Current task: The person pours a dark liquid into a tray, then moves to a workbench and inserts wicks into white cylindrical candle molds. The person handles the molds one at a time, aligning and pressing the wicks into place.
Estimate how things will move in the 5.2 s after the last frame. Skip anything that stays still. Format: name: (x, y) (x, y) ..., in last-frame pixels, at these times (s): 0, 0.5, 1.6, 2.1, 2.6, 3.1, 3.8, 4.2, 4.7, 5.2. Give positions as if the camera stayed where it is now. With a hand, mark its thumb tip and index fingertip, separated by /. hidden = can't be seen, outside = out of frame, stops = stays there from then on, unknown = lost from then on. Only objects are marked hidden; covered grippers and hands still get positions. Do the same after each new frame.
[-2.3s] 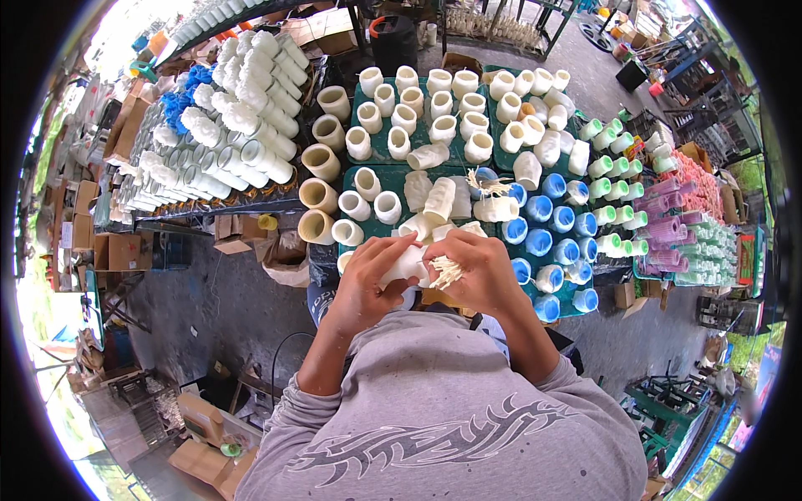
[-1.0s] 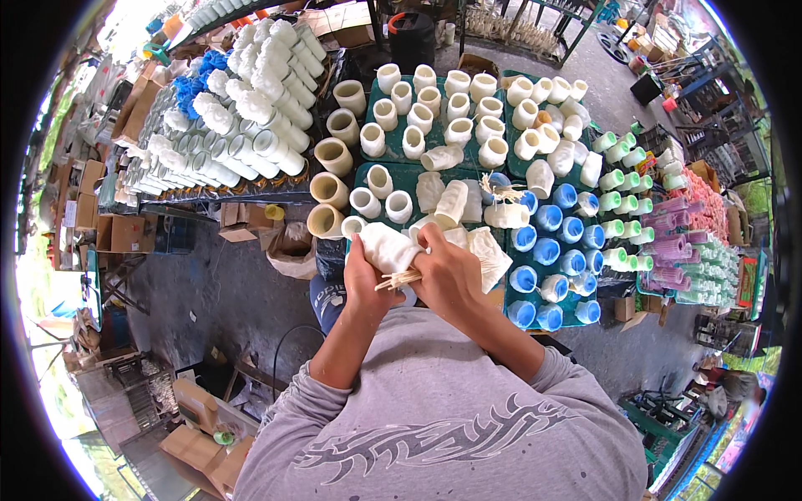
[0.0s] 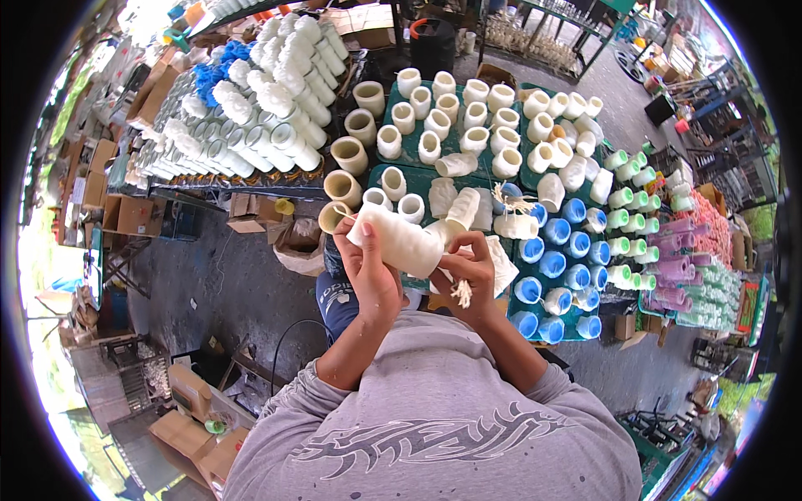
bundle of wicks: (462, 292) (456, 274) (390, 232) (427, 228) (435, 234) (426, 250) (407, 250) (436, 234) (450, 247) (435, 246)
white cylindrical candle mold: hidden hidden (372, 259) (369, 263) (369, 270) (377, 261) (369, 270) (390, 256) (407, 259) (408, 259)
left hand: (365, 224)/(360, 213) (370, 232)/(355, 213) (389, 265)/(358, 246) (380, 273)/(363, 254) (366, 269)/(348, 249) (385, 272)/(366, 259) (378, 275)/(361, 257) (403, 259)/(396, 241) (403, 264)/(410, 238) (405, 270)/(413, 239)
right hand: (432, 269)/(429, 257) (431, 272)/(435, 269) (385, 245)/(406, 244) (421, 227)/(416, 240) (422, 244)/(420, 248) (420, 260)/(422, 263) (404, 257)/(410, 259) (425, 243)/(423, 244) (438, 256)/(442, 253) (436, 259)/(439, 246)

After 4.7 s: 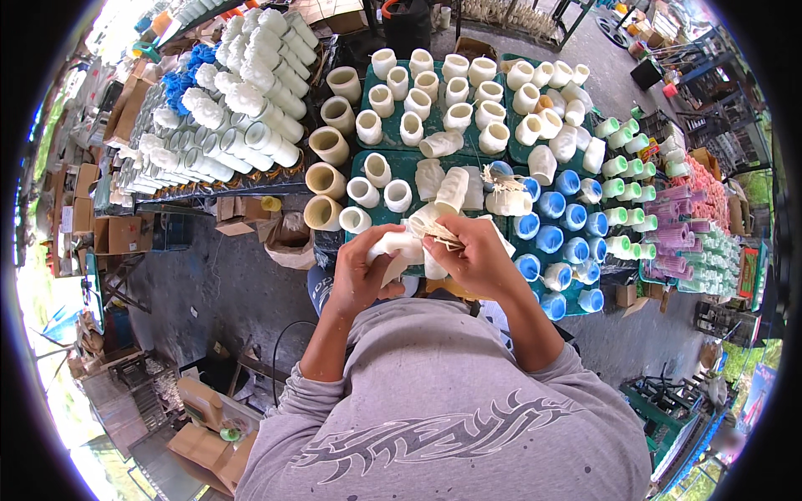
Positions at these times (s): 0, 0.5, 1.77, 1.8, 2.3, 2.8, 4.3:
bundle of wicks: (441, 237) (425, 238) (460, 245) (460, 246) (491, 220) (391, 250) (441, 234)
white cylindrical candle mold: (397, 252) (398, 252) (425, 259) (425, 259) (383, 233) (381, 229) (344, 259)
left hand: (394, 258)/(399, 229) (397, 263)/(402, 231) (430, 278)/(428, 235) (430, 278)/(429, 235) (355, 213)/(382, 208) (345, 218)/(372, 202) (339, 238)/(327, 235)
right hand: (429, 248)/(432, 243) (427, 251)/(429, 237) (456, 256)/(450, 242) (457, 256)/(451, 241) (457, 218)/(462, 209) (398, 242)/(400, 233) (424, 243)/(428, 244)

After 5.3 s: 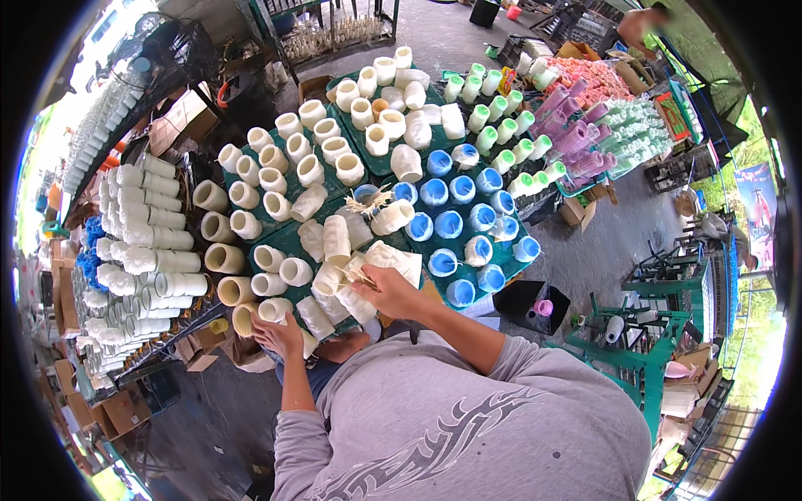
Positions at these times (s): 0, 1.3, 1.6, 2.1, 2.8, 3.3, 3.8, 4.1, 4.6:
bundle of wicks: (357, 273) (341, 275) (362, 268) (369, 290) (349, 300) (351, 295) (353, 303) (354, 309) (384, 249)
white cylindrical candle mold: (274, 311) (314, 309) (287, 330) (285, 338) (269, 346) (268, 350) (252, 372) (255, 380) (242, 384)
left hand: (284, 313)/(249, 311) (288, 289)/(313, 274) (325, 302)/(308, 273) (317, 310)/(315, 290) (335, 328)/(314, 285) (333, 328)/(312, 287) (332, 337)/(304, 307) (316, 323)/(313, 321) (294, 320)/(291, 320)
right hand: (354, 285)/(363, 284) (330, 289)/(328, 288) (346, 286)/(346, 282) (357, 303)/(347, 288) (343, 309)/(333, 295) (342, 309)/(332, 295) (333, 315)/(329, 307) (332, 326)/(321, 316) (361, 276)/(370, 266)

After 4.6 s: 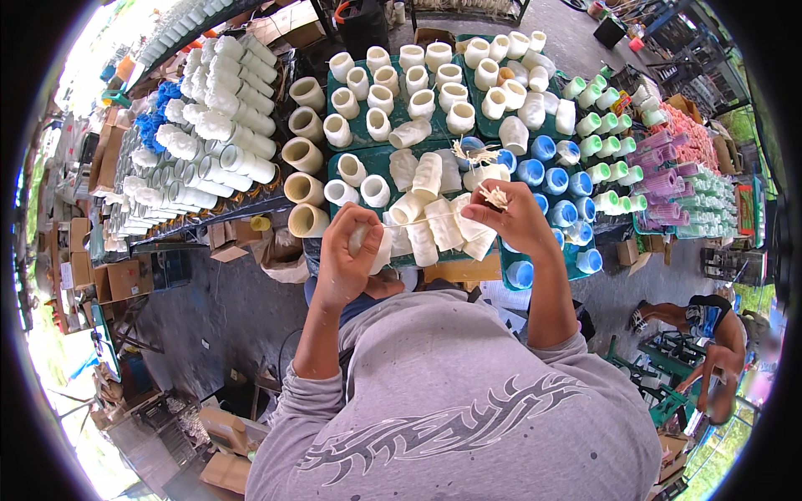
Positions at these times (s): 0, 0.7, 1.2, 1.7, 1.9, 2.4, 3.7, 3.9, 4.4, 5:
bundle of wicks: (494, 195) (458, 199) (436, 227) (429, 236) (428, 238) (425, 233) (366, 252) (364, 249) (403, 237) (413, 244)
white cylindrical candle mold: (370, 247) (392, 247) (392, 249) (397, 241) (398, 240) (397, 232) (366, 219) (359, 221) (365, 213) (359, 218)
left hand: (380, 227)/(376, 226) (408, 253)/(390, 217) (396, 238)/(391, 228) (422, 257)/(408, 218) (428, 264)/(409, 215) (421, 253)/(406, 208) (344, 206)/(369, 198) (340, 212)/(358, 199) (336, 202)/(337, 196) (338, 202)/(326, 200)
right hand: (464, 211)/(472, 206) (437, 202)/(441, 201) (432, 237)/(424, 219) (427, 247)/(422, 224) (431, 243)/(422, 228) (433, 231)/(419, 221) (388, 238)/(383, 229) (380, 239)/(386, 234) (398, 240)/(382, 226) (409, 257)/(391, 243)

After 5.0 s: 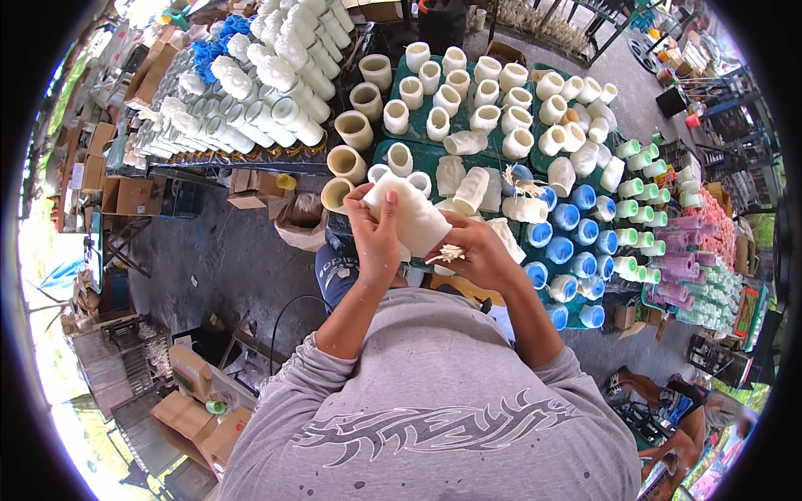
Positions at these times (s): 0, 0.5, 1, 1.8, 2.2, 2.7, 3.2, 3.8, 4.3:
bundle of wicks: (447, 254) (461, 242) (479, 242) (493, 249) (480, 232) (494, 236) (489, 249) (466, 263) (482, 259)
white cylindrical candle mold: (409, 215) (376, 231) (383, 207) (383, 209) (393, 208) (429, 248) stops
white cylindrical candle mold: (378, 174) (378, 174) (378, 174) (375, 173) (399, 177) stops
left hand: (387, 191)/(374, 185) (375, 208)/(361, 202) (389, 205)/(365, 190) (368, 176)/(359, 168) (386, 225)/(398, 208) (440, 238)/(447, 208) (443, 245)/(448, 230) (456, 282)/(460, 228) (457, 279)/(461, 226)
right hand: (439, 265)/(427, 247) (447, 248)/(455, 247) (470, 246)/(471, 248) (479, 250)/(478, 254) (467, 239)/(463, 238) (466, 235)/(466, 227) (475, 250)/(479, 238) (474, 260)/(463, 246) (471, 260)/(471, 248)

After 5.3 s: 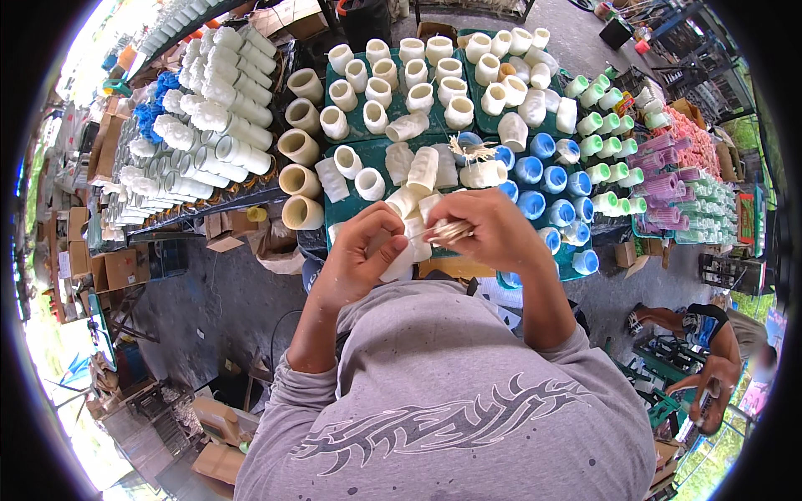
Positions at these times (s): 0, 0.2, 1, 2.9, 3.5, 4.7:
bundle of wicks: (451, 230) (502, 196) (440, 232) (378, 253) (381, 252) (400, 248)
white cylindrical candle mold: (396, 253) (373, 246) (391, 248) (361, 230) (367, 226) (345, 229)
left hand: (407, 238)/(401, 239) (385, 229)/(374, 233) (392, 233)/(390, 223) (343, 217)/(365, 208) (340, 219)/(359, 207) (315, 211)/(326, 205)
right hand: (437, 243)/(433, 221) (467, 205)/(472, 200) (424, 236)/(422, 218) (390, 251)/(380, 238) (388, 235)/(390, 227) (396, 254)/(392, 244)

